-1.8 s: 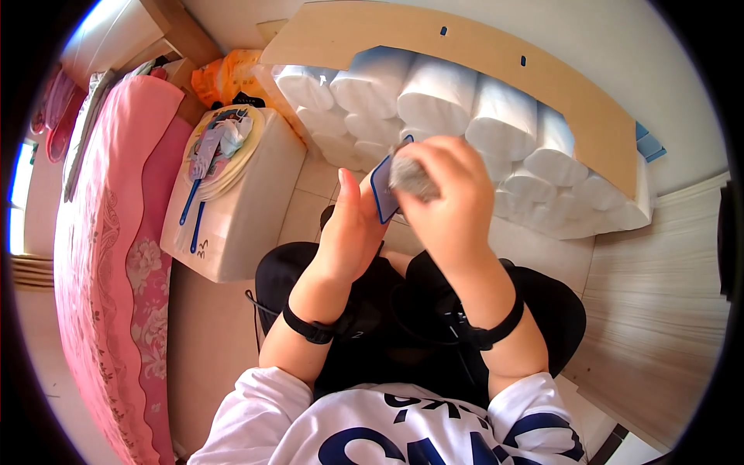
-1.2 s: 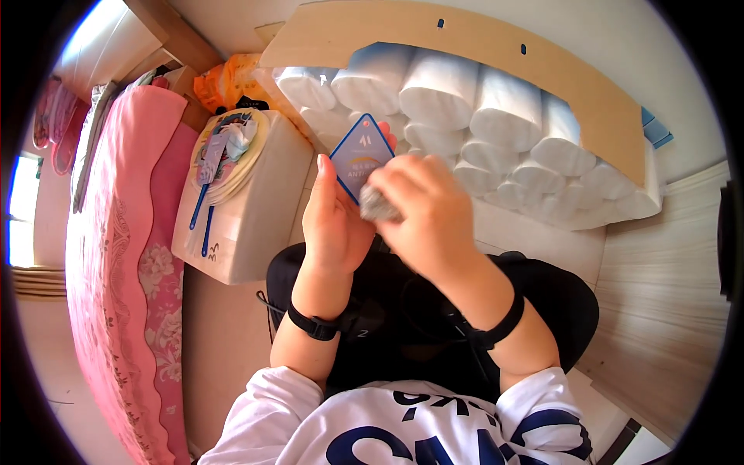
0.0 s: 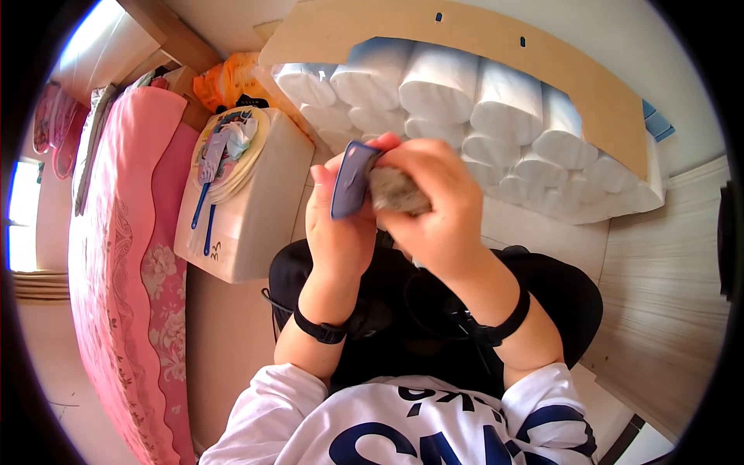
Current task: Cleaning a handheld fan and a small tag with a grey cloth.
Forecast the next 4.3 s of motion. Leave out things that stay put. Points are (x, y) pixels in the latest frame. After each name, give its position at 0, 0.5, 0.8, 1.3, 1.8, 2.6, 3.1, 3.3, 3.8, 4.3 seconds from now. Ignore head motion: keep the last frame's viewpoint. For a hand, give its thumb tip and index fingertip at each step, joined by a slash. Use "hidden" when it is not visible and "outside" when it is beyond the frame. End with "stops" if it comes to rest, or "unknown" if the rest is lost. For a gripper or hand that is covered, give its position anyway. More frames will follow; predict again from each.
grey cloth: (399, 192) (418, 174) (425, 171) (438, 161) (397, 197) (432, 165) (369, 218) (371, 223) (389, 233) (411, 222)
blue diamond-shaped tag: (353, 179) (369, 157) (383, 162) (384, 168) (373, 155) (392, 176) (374, 159) (375, 157) (343, 168) (224, 246)
left hand: (333, 165)/(368, 133) (330, 168)/(385, 124) (367, 178)/(402, 146) (366, 163)/(401, 155) (371, 199)/(390, 142) (366, 168)/(409, 144) (322, 156)/(394, 131) (323, 147)/(384, 123) (329, 173)/(347, 152) (224, 253)/(219, 244)
right hand: (380, 189)/(383, 159) (408, 176)/(412, 147) (412, 170)/(422, 141) (434, 161)/(441, 133) (394, 190)/(391, 156) (413, 162)/(426, 133) (377, 209)/(368, 189) (385, 218)/(373, 198) (388, 233)/(371, 215) (410, 217)/(387, 195)

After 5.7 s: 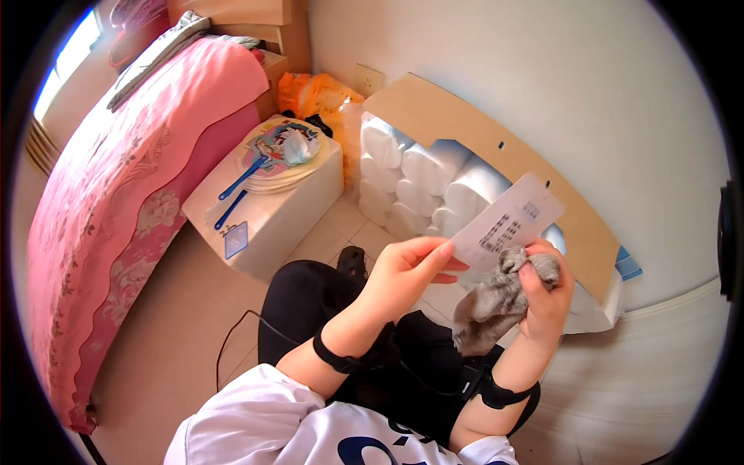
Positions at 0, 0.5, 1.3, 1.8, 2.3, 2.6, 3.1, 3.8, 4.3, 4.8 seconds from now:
grey cloth: (500, 296) (454, 287) (460, 253) (442, 255) (446, 268) (446, 285) (430, 273) (445, 269) (452, 271) (447, 265)
rectangular barcode tag: (507, 223) (421, 240) (430, 262) (425, 246) (400, 231) (380, 222) (377, 223) (394, 215) (391, 208) (380, 224)
left hand: (444, 238)/(459, 236) (414, 235)/(428, 219) (415, 265)/(441, 221) (423, 259)/(435, 218) (401, 226)/(402, 194) (377, 216)/(375, 185) (379, 219)/(375, 190) (382, 243)/(384, 180) (385, 224)/(388, 197) (405, 245)/(406, 228)
right hand: (520, 268)/(523, 253) (450, 262)/(456, 252) (445, 250)/(462, 233) (436, 251)/(451, 234) (439, 262)/(444, 243) (437, 282)/(437, 268) (419, 270)/(425, 253) (438, 256)/(446, 239) (453, 243)/(452, 232) (435, 254)/(441, 245)

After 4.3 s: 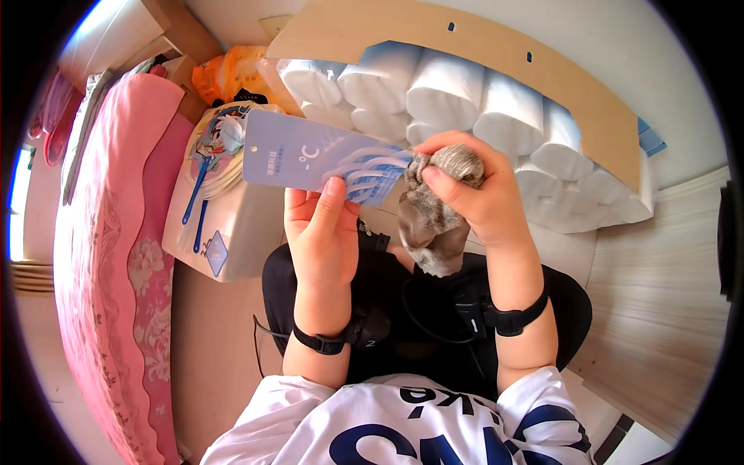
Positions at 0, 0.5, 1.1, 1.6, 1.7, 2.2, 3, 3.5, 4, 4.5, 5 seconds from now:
grey cloth: (437, 207) (430, 199) (405, 211) (459, 186) (465, 182) (457, 177) (406, 207) (397, 220) (393, 219) (415, 203) (443, 183)
rectangular barcode tag: (323, 159) (318, 185) (285, 196) (344, 183) (349, 180) (373, 192) (380, 180) (373, 183) (367, 174) (395, 160) (410, 184)
left hand: (330, 180)/(320, 145) (367, 194)/(360, 171) (321, 180)/(316, 171) (394, 200)/(386, 183) (394, 202)/(386, 179) (399, 224)/(392, 166) (403, 216)/(411, 191) (351, 190)/(394, 171) (340, 180)/(387, 163) (393, 198)/(391, 148) (403, 203)/(409, 159)
right hand: (425, 170)/(420, 155) (409, 191)/(411, 177) (387, 192)/(392, 180) (455, 149)/(464, 136) (472, 137)/(480, 125) (439, 176)/(452, 138) (398, 206)/(403, 177) (393, 213)/(393, 193) (385, 218)/(387, 194) (394, 195)/(399, 174) (417, 178)/(428, 154)

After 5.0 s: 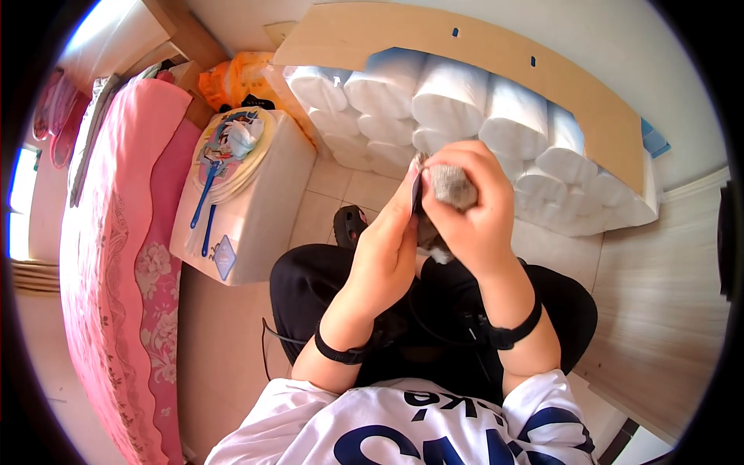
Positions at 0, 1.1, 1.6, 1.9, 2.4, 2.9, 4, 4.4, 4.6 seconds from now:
grey cloth: (449, 192) (484, 209) (489, 202) (496, 199) (488, 197) (481, 198) (481, 195) (456, 230) (513, 222)
rectangular barcode tag: (417, 192) (223, 242) (221, 244) stops
light blue face mask: (243, 137) (243, 137) (236, 141) (238, 132) (159, 146) (175, 222) stops
blue printed handheld fan: (224, 144) (224, 144) (224, 144) (224, 144) (224, 144) (224, 144) (191, 126) (466, 4) (611, 77)
left hand: (410, 212)/(416, 168) (220, 239)/(205, 232) (262, 166)/(259, 150) (265, 159)/(255, 141) (145, 177)/(150, 160) (177, 229)/(177, 224) (163, 196)/(175, 198) (306, 188)/(336, 180) (489, 174)/(494, 182)
right hand: (424, 187)/(434, 164) (493, 156)/(504, 145) (497, 150)/(509, 137) (507, 143)/(519, 130) (494, 142)/(505, 129) (480, 145)/(488, 130) (476, 146)/(488, 132) (463, 172)/(462, 150) (557, 146)/(544, 112)

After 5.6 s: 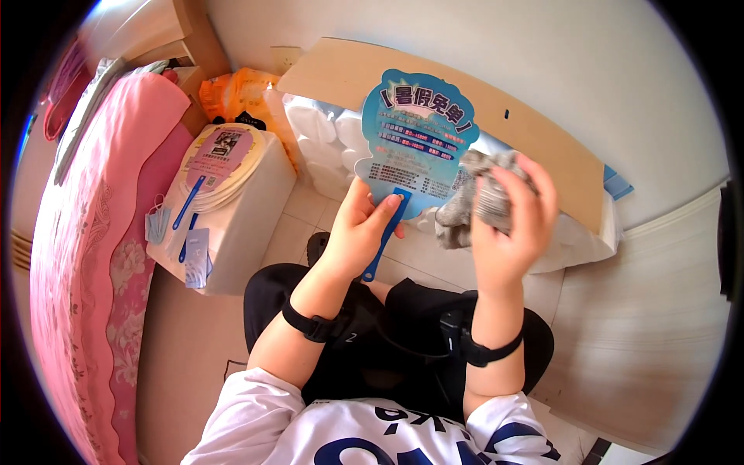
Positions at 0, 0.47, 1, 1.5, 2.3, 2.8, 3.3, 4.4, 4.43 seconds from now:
grey cloth: (474, 200) (437, 230) (411, 202) (445, 208) (407, 196) (388, 213) (443, 190) (445, 213) (441, 215)
blue printed handheld fan: (413, 145) (434, 160) (450, 164) (419, 178) (388, 149) (380, 139) (381, 138) (377, 130) (376, 132)
left hand: (397, 195)/(397, 165) (410, 216)/(415, 184) (408, 219)/(417, 188) (398, 221)/(407, 203) (376, 200)/(375, 174) (371, 191)/(362, 161) (373, 190)/(366, 166) (377, 186)/(369, 157) (377, 186)/(368, 158)
right hand: (486, 181)/(498, 169) (441, 206)/(447, 177) (421, 206)/(424, 177) (448, 192)/(468, 162) (406, 203)/(415, 181) (391, 215)/(401, 196) (434, 196)/(448, 174) (462, 169)/(464, 159) (462, 169)/(460, 158)

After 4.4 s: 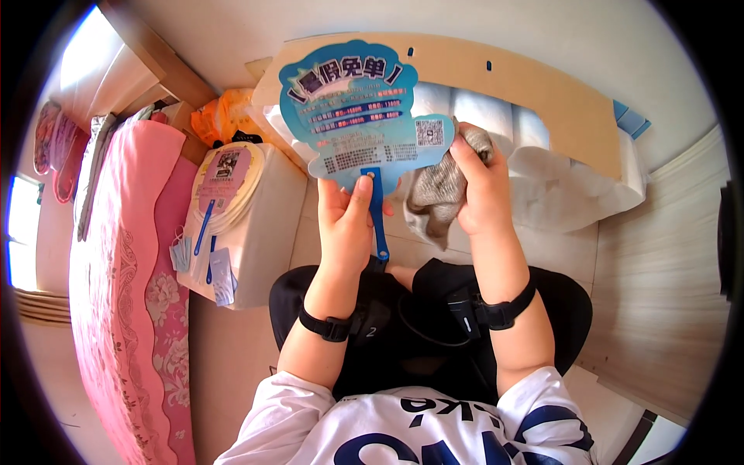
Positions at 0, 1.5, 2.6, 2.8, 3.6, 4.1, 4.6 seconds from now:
grey cloth: (441, 188) (435, 196) (428, 207) (427, 218) (442, 221) (471, 198) (473, 192)
blue printed handheld fan: (357, 117) (374, 113) (384, 110) (398, 110) (401, 111) (394, 111) (407, 101)
left hand: (365, 173)/(353, 146) (383, 178)/(356, 152) (385, 182)/(348, 156) (397, 184)/(365, 161) (404, 188)/(374, 170) (400, 188)/(372, 175) (396, 188)/(363, 155)
right hand: (451, 135)/(449, 123) (457, 136)/(447, 121) (449, 144)/(437, 130) (451, 148)/(435, 131) (464, 148)/(447, 132) (492, 133)/(471, 127) (485, 126)/(473, 121)

